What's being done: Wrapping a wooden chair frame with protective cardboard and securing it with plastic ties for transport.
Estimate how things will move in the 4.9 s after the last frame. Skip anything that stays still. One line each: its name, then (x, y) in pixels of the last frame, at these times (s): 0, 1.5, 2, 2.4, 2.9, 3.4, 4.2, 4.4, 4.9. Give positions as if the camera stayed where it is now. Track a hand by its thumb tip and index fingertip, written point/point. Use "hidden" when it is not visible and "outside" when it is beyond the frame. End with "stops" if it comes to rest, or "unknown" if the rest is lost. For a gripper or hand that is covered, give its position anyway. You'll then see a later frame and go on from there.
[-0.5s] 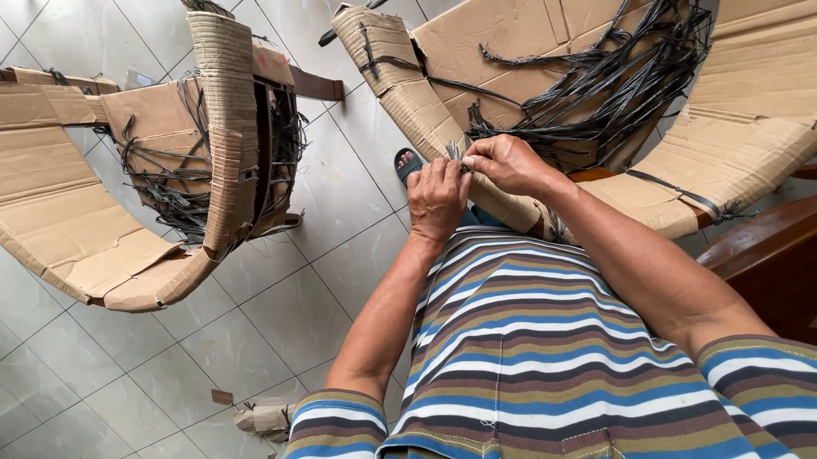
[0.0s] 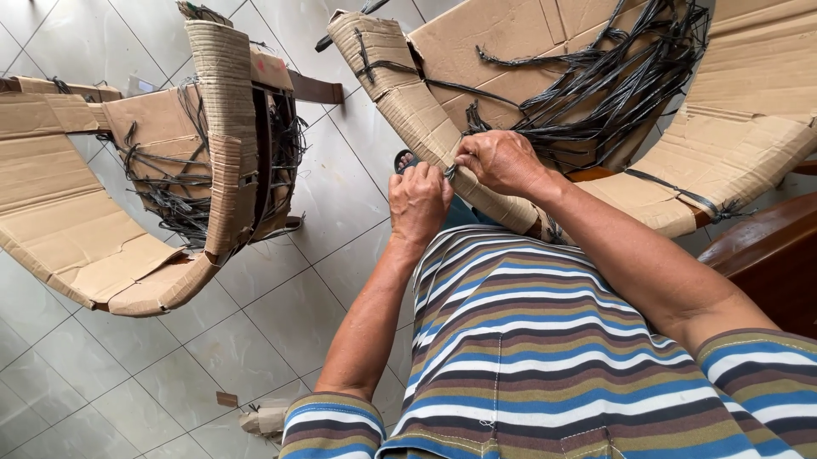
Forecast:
black plastic tie string: (452, 170) (454, 165) (456, 167) (456, 166) (454, 159) (446, 159) (443, 153) (445, 158) (445, 161)
left hand: (445, 183)/(437, 184) (439, 192)/(425, 186) (420, 200)/(421, 210) (423, 166)/(432, 174) (458, 163)/(456, 161) (449, 158)/(450, 161) (443, 159)/(435, 152) (448, 173)/(435, 154) (440, 171)/(436, 160)
right hand: (456, 159)/(463, 160) (465, 148)/(472, 153) (484, 147)/(489, 154) (495, 140)/(498, 149) (454, 136)/(453, 152) (456, 153)/(455, 156) (450, 160)/(449, 155) (452, 157)/(447, 158) (452, 166)/(451, 169)

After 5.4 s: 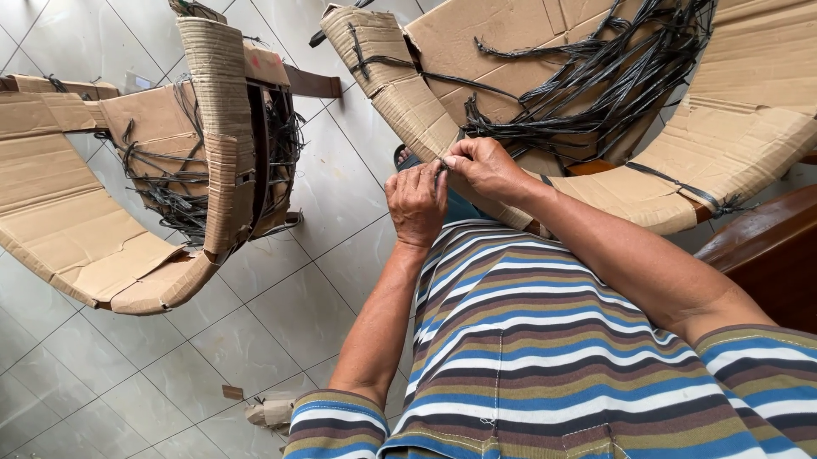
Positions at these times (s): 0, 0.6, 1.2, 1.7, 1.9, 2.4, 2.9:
left hand: (445, 170)/(438, 163) (425, 180)/(425, 184) (395, 212)/(397, 219) (420, 252)/(421, 270) (366, 214)/(386, 221) (381, 193)/(401, 210) (353, 321)/(367, 331)
right hand: (447, 161)/(447, 166) (460, 142)/(469, 148) (533, 105)/(535, 120) (552, 114)/(552, 129) (548, 118)/(549, 132) (567, 126)/(567, 139) (580, 136)/(581, 153)

